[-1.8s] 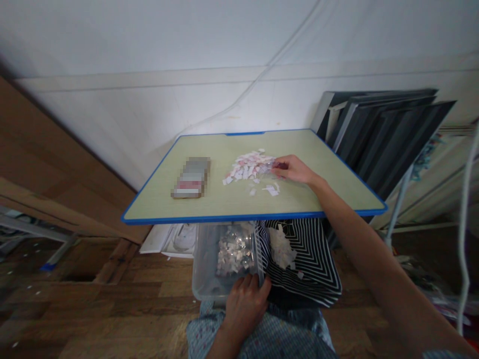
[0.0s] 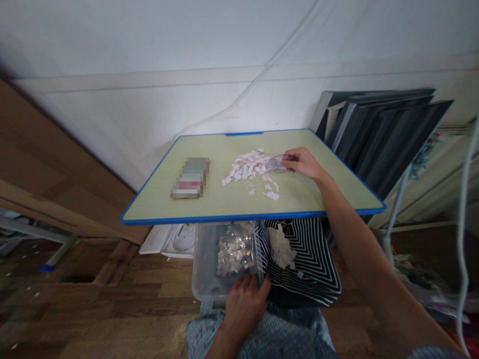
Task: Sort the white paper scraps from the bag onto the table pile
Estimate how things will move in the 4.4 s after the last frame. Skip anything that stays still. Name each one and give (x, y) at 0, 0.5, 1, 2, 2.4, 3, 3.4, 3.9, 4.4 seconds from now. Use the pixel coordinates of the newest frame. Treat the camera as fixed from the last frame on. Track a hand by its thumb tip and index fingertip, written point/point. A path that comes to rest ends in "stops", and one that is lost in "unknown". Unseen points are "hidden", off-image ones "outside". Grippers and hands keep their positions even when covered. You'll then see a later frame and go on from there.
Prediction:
clear plastic protractor: (277, 164) (276, 166) (270, 171) (266, 171) (269, 166) (266, 168) (270, 167) (271, 172) (286, 166)
right hand: (280, 164)/(287, 169) (280, 167)/(287, 171) (271, 175)/(278, 177) (270, 172)/(277, 175) (271, 169)/(278, 172) (269, 169)/(275, 173) (273, 171)/(280, 174) (274, 175)/(282, 177) (285, 164)/(293, 168)

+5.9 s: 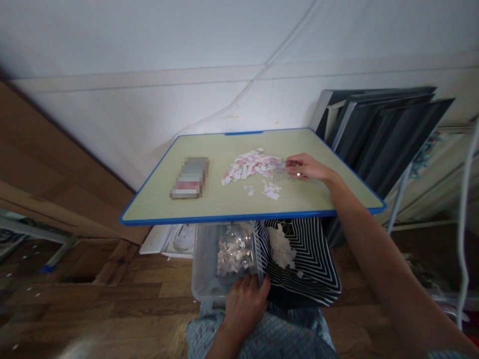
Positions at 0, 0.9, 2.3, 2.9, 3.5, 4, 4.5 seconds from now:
clear plastic protractor: (283, 171) (280, 171) (275, 167) (281, 165) (274, 166) stops

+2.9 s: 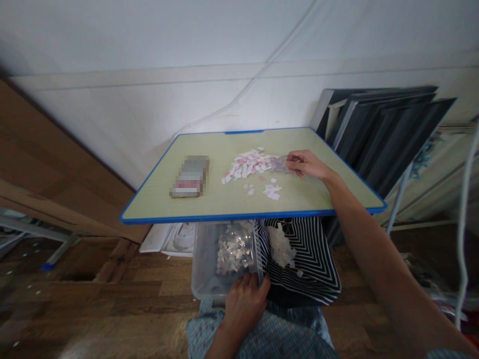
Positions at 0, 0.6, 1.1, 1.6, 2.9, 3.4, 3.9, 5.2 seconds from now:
right hand: (283, 166)/(290, 169) (277, 166)/(283, 169) (274, 169)/(280, 172) (275, 166)/(281, 169) (281, 168)/(288, 171) (278, 170)/(285, 172) stops

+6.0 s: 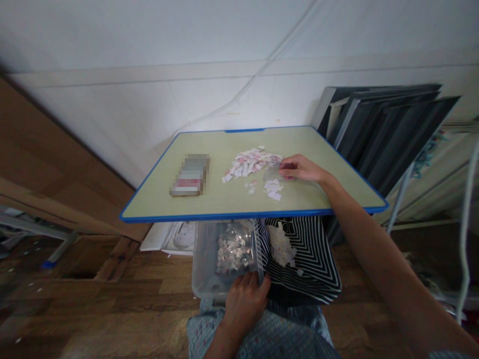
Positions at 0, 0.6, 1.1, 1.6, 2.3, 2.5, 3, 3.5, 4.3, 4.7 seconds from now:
clear plastic protractor: (274, 173) (272, 165) (273, 163) (273, 181) (280, 196) (280, 199) (279, 196) (279, 189) (263, 176) (236, 191)
small bunch of white paper scraps: (273, 188) (273, 188) (273, 188) (275, 197) (280, 209) (282, 212) (283, 217) hidden hidden hidden
right hand: (279, 174)/(286, 176) (275, 168)/(283, 172) (276, 168)/(283, 171) (278, 181)/(287, 183) (285, 196)/(294, 199) (286, 197)/(295, 200) (286, 196)/(293, 199) (286, 189)/(295, 194) (268, 176)/(273, 182) (243, 189)/(251, 192)

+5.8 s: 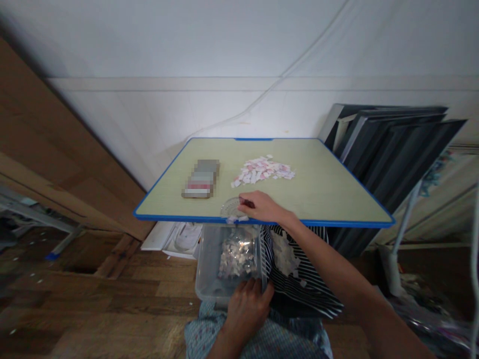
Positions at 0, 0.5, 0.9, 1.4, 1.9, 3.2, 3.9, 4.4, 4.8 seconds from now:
clear plastic protractor: (232, 208) (232, 209) (232, 206) (277, 166) (286, 171) (290, 193) (295, 200) (296, 202) (294, 175)
right hand: (239, 208)/(246, 209) (238, 208)/(248, 210) (237, 207)/(248, 210) (279, 166)/(283, 170) (288, 170)/(291, 173) (292, 189)/(300, 192) (296, 198)/(302, 200) (296, 198)/(301, 201) (298, 171)/(302, 177)

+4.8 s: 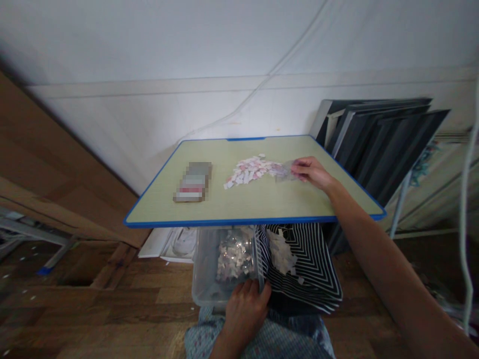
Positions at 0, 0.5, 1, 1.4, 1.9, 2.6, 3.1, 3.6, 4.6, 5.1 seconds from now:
clear plastic protractor: (286, 173) (296, 163) (287, 168) (289, 173) (292, 170) (300, 183) (289, 195) (288, 193) (293, 196) (285, 196)
right hand: (290, 169)/(294, 174) (298, 160)/(300, 166) (289, 166)/(293, 171) (289, 170)/(295, 174) (294, 167)/(300, 171) (303, 181)/(309, 187) (295, 193)/(300, 200) (294, 191)/(301, 199) (298, 195)/(309, 205) (289, 194)/(295, 204)

